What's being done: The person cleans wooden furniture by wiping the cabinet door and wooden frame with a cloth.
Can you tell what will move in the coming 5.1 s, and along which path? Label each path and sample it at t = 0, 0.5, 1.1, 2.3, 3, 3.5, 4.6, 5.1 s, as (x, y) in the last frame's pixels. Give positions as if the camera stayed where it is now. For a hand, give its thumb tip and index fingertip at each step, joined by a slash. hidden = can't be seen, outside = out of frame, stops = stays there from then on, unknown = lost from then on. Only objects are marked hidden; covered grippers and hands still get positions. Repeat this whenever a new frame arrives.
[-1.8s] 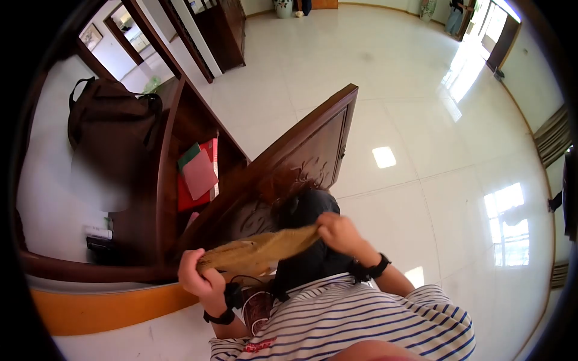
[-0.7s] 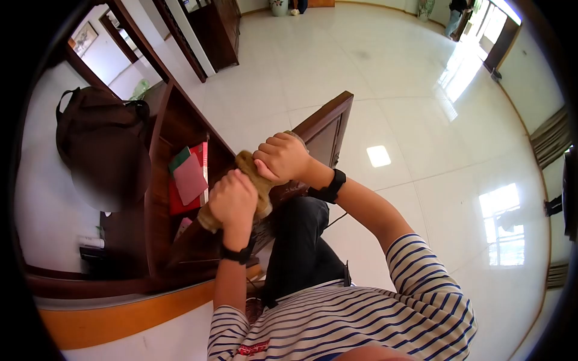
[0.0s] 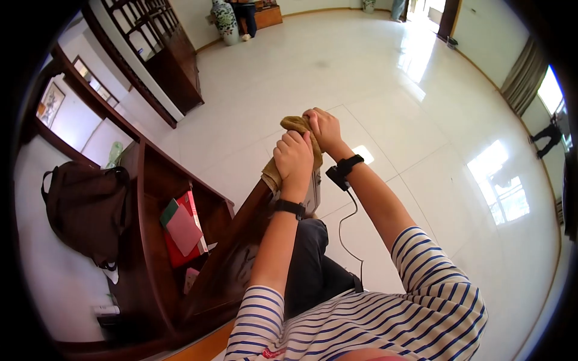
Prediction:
mustard-brown cleaning cloth: (303, 140) (310, 152) (303, 162) (235, 244) (224, 281) (223, 284) (278, 165) (271, 193)
left hand: (306, 131)/(294, 141) (319, 157)/(297, 154) (290, 176)/(273, 166) (222, 261)/(210, 253) (191, 284)/(185, 278) (178, 311)/(172, 302) (269, 158)/(260, 170) (259, 218)/(258, 195)
right hand: (310, 114)/(304, 117) (315, 127)/(316, 124) (314, 121)/(317, 122) (243, 229)/(242, 212) (257, 267)/(242, 257) (254, 230)/(241, 218) (279, 155)/(277, 141) (274, 191)/(281, 171)

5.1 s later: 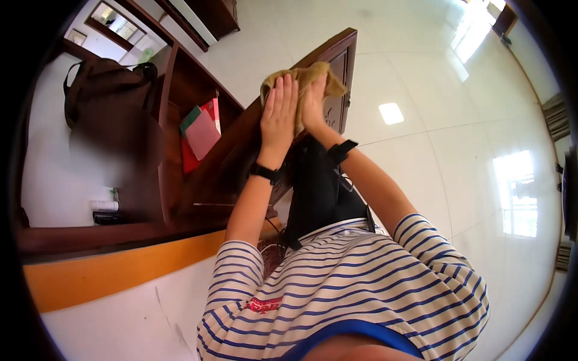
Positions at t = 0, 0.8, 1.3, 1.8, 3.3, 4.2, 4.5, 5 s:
mustard-brown cleaning cloth: (304, 85) (239, 176) (260, 145) (242, 161) (230, 184) (327, 72) (336, 76) (314, 97)
left hand: (288, 105)/(292, 81) (260, 201)/(246, 195) (272, 166)/(259, 140) (242, 191)/(233, 173) (208, 211)/(205, 205) (318, 101)/(320, 83) (323, 112)/(329, 98) (313, 134)/(294, 116)
right hand: (307, 85)/(317, 71) (237, 203)/(217, 198) (273, 145)/(258, 129) (237, 168)/(237, 146) (228, 202)/(206, 191) (320, 82)/(334, 58) (333, 77)/(347, 56) (302, 107)/(320, 66)

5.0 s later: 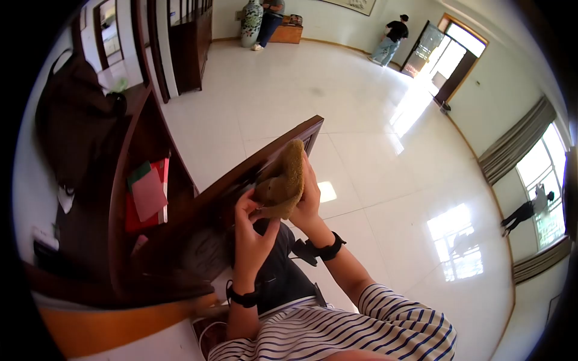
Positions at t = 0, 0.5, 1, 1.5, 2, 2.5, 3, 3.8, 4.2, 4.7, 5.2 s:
mustard-brown cleaning cloth: (283, 181) (205, 243) (233, 249) (199, 155) (182, 205) (195, 207) (201, 199) (282, 149) (280, 148) (119, 193) (89, 233)
left hand: (276, 217)/(260, 198) (198, 258)/(198, 236) (209, 266)/(210, 244) (114, 201)/(118, 166) (126, 225)/(129, 218) (170, 208)/(163, 224) (174, 198)/(169, 214) (268, 154)/(254, 164) (265, 164)/(258, 164) (130, 222)/(123, 211) (114, 231)/(93, 230)
right hand: (270, 190)/(295, 153) (244, 239)/(236, 210) (270, 241)/(270, 242) (295, 98)/(294, 93) (224, 166)/(218, 159) (175, 204)/(203, 192) (200, 186)/(204, 183) (284, 129)/(288, 131) (290, 126)/(293, 126) (113, 167)/(111, 160) (92, 224)/(82, 228)

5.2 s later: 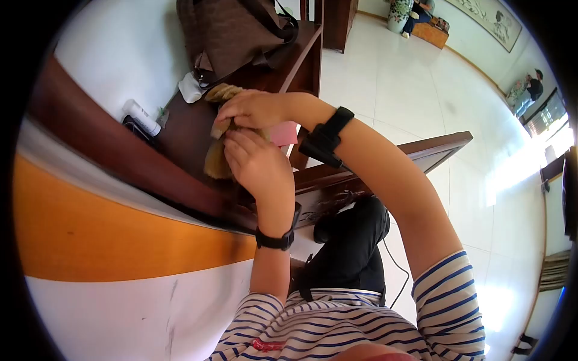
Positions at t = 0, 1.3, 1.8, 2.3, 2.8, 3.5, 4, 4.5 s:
mustard-brown cleaning cloth: (224, 131) (318, 152) (350, 189) (354, 247) (351, 239) (407, 256) (375, 261) (387, 242)
left hand: (262, 143)/(235, 130) (311, 156)/(293, 161) (360, 222)/(349, 212) (342, 246)/(338, 234) (308, 237)/(299, 224) (335, 231)/(313, 216) (352, 276)/(352, 283) (355, 242)/(373, 254)
right hand: (233, 124)/(215, 123) (332, 141)/(336, 144) (373, 168)/(373, 167) (366, 258)/(371, 233) (392, 243)/(390, 230) (453, 267)/(463, 260) (387, 284)/(396, 273) (408, 275)/(414, 263)

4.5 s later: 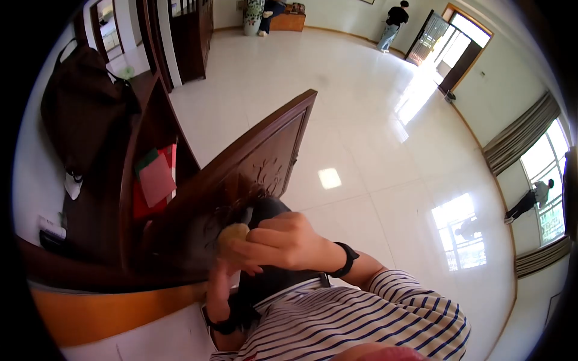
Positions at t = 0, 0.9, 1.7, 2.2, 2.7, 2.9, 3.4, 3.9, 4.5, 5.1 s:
mustard-brown cleaning cloth: (233, 238) (226, 255) (245, 245) (227, 252) (235, 217) (238, 218) (208, 183) (212, 184) (229, 220) (229, 217)
left hand: (217, 251)/(250, 252) (236, 277)/(226, 258) (229, 253)/(228, 239) (217, 248)/(207, 232) (161, 256)/(138, 246) (172, 253)/(136, 230) (136, 228)/(121, 213) (183, 207)/(170, 196) (224, 238)/(222, 228) (227, 237)/(227, 227)
right hand: (250, 260)/(239, 248) (246, 251)/(243, 241) (255, 238)/(255, 235) (256, 243)/(258, 240) (304, 162)/(297, 158) (302, 163)/(296, 154) (251, 112)/(252, 103) (220, 180)/(233, 147) (215, 241)/(213, 227) (223, 235)/(222, 224)

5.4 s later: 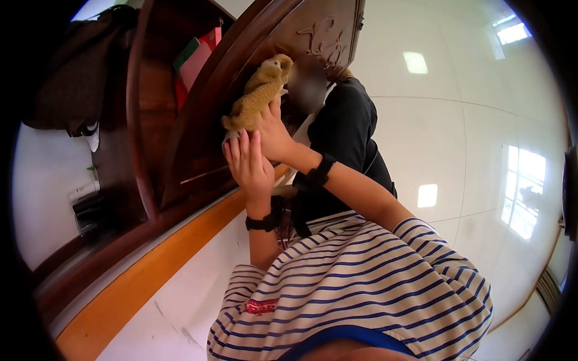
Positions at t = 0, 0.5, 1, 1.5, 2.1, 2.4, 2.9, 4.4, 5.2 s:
mustard-brown cleaning cloth: (258, 95) (286, 108) (283, 118) (276, 127) (249, 147) (213, 174) (243, 149) (282, 135) (284, 140)
left hand: (254, 147)/(256, 130) (273, 134)/(279, 122) (277, 139)/(281, 124) (276, 161)/(264, 154) (220, 187)/(213, 170) (208, 212)/(188, 209) (248, 165)/(240, 154) (333, 173)/(319, 157) (284, 162)/(269, 149)
right hand: (242, 131)/(241, 106) (272, 136)/(272, 126) (279, 138)/(281, 136) (280, 128)/(284, 125) (272, 142)/(267, 127) (232, 161)/(221, 140) (258, 144)/(255, 136) (277, 128)/(280, 123) (288, 122)/(282, 118)

